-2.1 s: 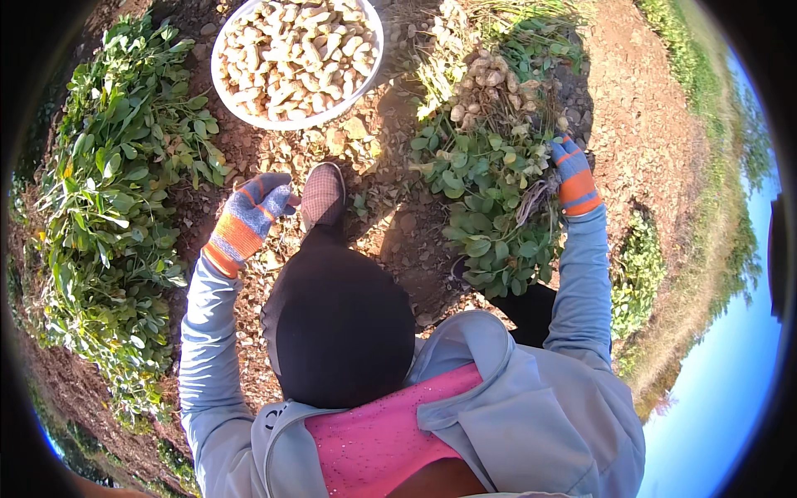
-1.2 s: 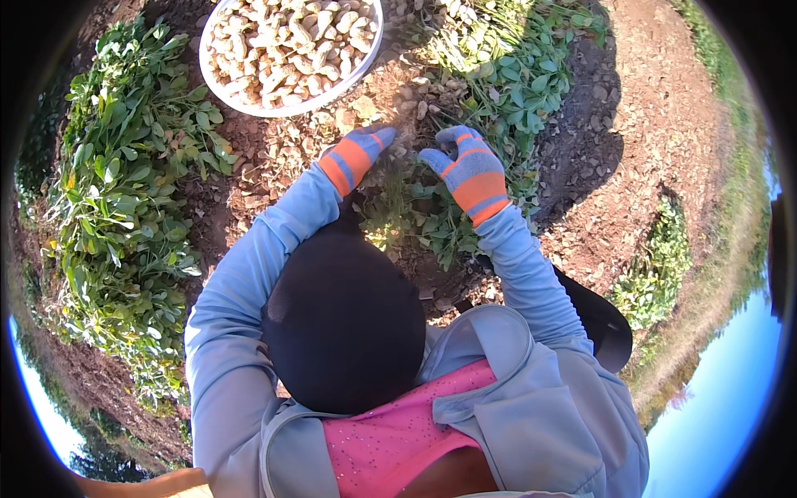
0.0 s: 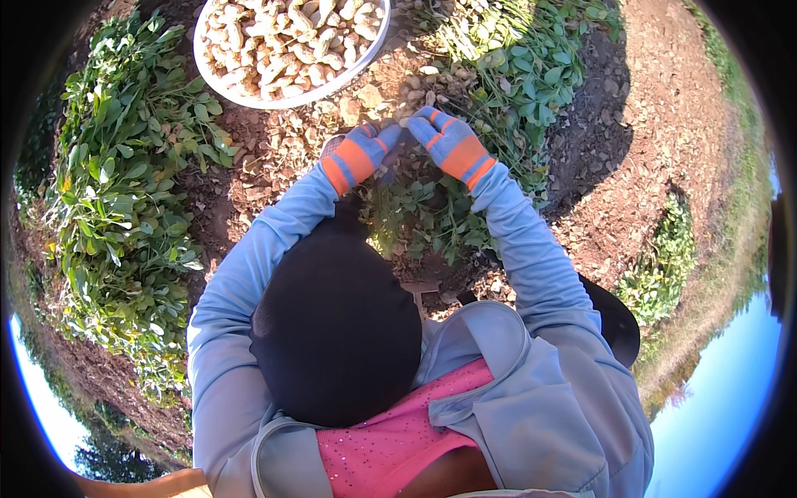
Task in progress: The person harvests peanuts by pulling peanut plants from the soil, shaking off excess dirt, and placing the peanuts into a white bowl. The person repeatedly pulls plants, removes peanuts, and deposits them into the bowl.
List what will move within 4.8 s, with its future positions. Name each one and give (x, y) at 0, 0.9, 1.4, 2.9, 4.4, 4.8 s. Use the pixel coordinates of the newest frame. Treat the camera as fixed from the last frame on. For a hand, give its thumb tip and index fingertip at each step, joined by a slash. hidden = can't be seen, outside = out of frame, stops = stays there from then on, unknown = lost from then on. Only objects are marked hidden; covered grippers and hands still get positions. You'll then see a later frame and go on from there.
leafy peanut plant: (398, 187) (380, 185) (381, 186) (379, 186) (380, 186) (386, 193)
left hand: (396, 131)/(398, 144) (383, 122)/(390, 138) (364, 127)/(374, 140) (362, 123)/(373, 130) (364, 126)/(376, 136) (363, 135)/(375, 143)
right hand: (415, 124)/(414, 121) (407, 45)/(395, 51) (323, 16)/outside outside outside (265, 102)/(241, 91)

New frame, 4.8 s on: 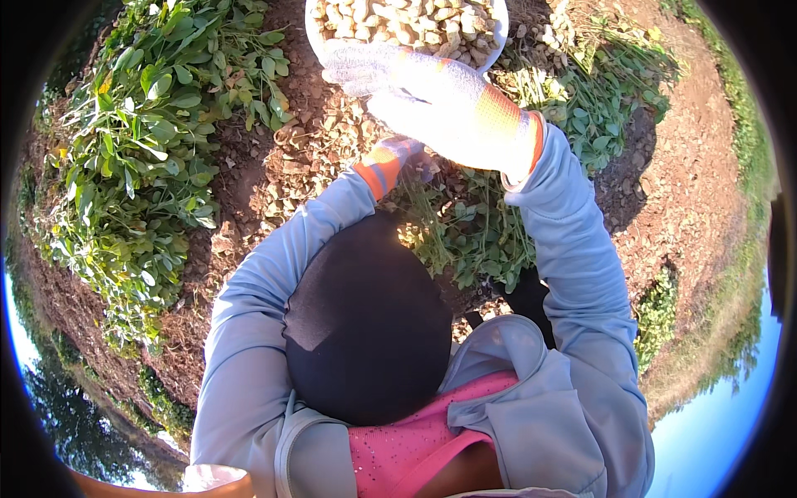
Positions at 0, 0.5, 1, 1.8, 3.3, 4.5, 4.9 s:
leafy peanut plant: (423, 205) (426, 212) (425, 208) (133, 184) hidden hidden hidden
peanut plant bunch with pods: (488, 214) (488, 214) (488, 214) (488, 214) (488, 214) (532, 209) (509, 216)
left hand: (419, 143)/(426, 155) (408, 134)/(423, 148) (415, 136)/(432, 141) (59, 193)/(79, 172) (532, 332)/(482, 321) (466, 199)/(451, 190) (499, 198)/(484, 190)
right hand: (395, 84)/(369, 61) (434, 134)/(451, 130) (478, 136)/(472, 122) (476, 207)/(475, 200) (459, 204)/(457, 196) (523, 182)/(536, 169) (498, 193)/(520, 180)

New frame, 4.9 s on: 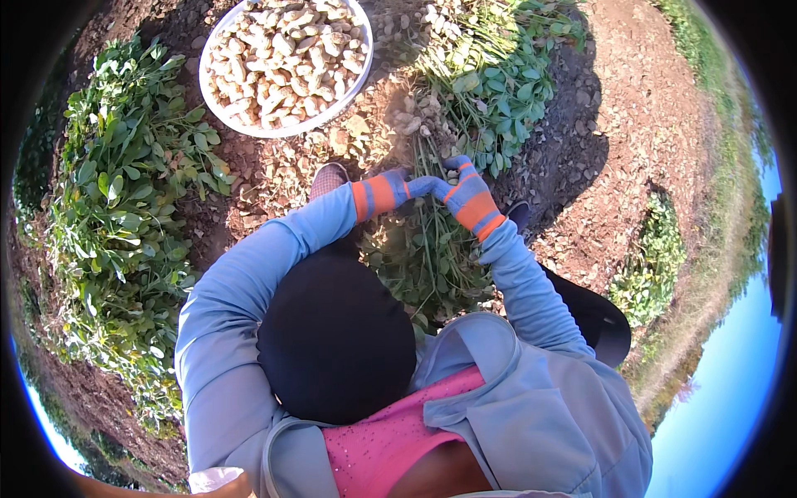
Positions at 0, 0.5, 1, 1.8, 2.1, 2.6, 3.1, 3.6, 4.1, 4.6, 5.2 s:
peanut plant bunch with pods: (430, 199) (450, 193) (455, 195) (436, 197) (442, 196) (405, 196) (424, 192) (420, 223) (199, 326) (223, 326) (181, 258)
left hand: (432, 185)/(423, 183) (420, 190)/(408, 181) (422, 173)/(420, 182) (401, 152)/(401, 160) (401, 159)/(403, 170) (429, 160)/(433, 163) (426, 129)/(431, 134) (361, 82)/(404, 62) (191, 238)/(190, 233) (237, 211)/(238, 200) (216, 142)/(224, 120)
right hand: (432, 181)/(452, 160) (450, 189)/(476, 161) (458, 183)/(478, 162) (444, 186)/(459, 166) (450, 186)/(469, 162) (408, 211)/(432, 171) (402, 225)/(434, 171) (427, 240)/(432, 218) (422, 241)/(427, 224) (312, 179)/(293, 158) (171, 181)/(176, 110)

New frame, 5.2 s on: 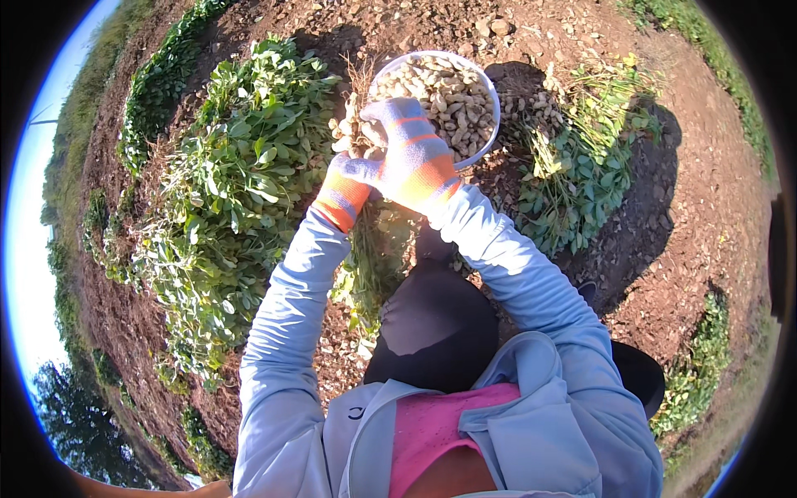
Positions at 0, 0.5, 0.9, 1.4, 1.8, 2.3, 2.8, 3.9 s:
peanut plant bunch with pods: (367, 205) (383, 200) (390, 193) (391, 189) (394, 185) (396, 183) (401, 180) (380, 183)
left hand: (372, 155)/(382, 142) (398, 154)/(401, 164) (417, 151)/(418, 145) (411, 146)/(411, 158) (418, 151)/(416, 149) (411, 147)/(416, 150) (431, 146)/(430, 142) (379, 130)/(403, 134)
right hand: (351, 163)/(372, 117) (388, 110)/(393, 108) (418, 77)/(416, 83) (422, 100)/(432, 92) (407, 98)/(406, 103) (398, 99)/(403, 91) (410, 102)/(414, 99) (420, 111)/(426, 92)

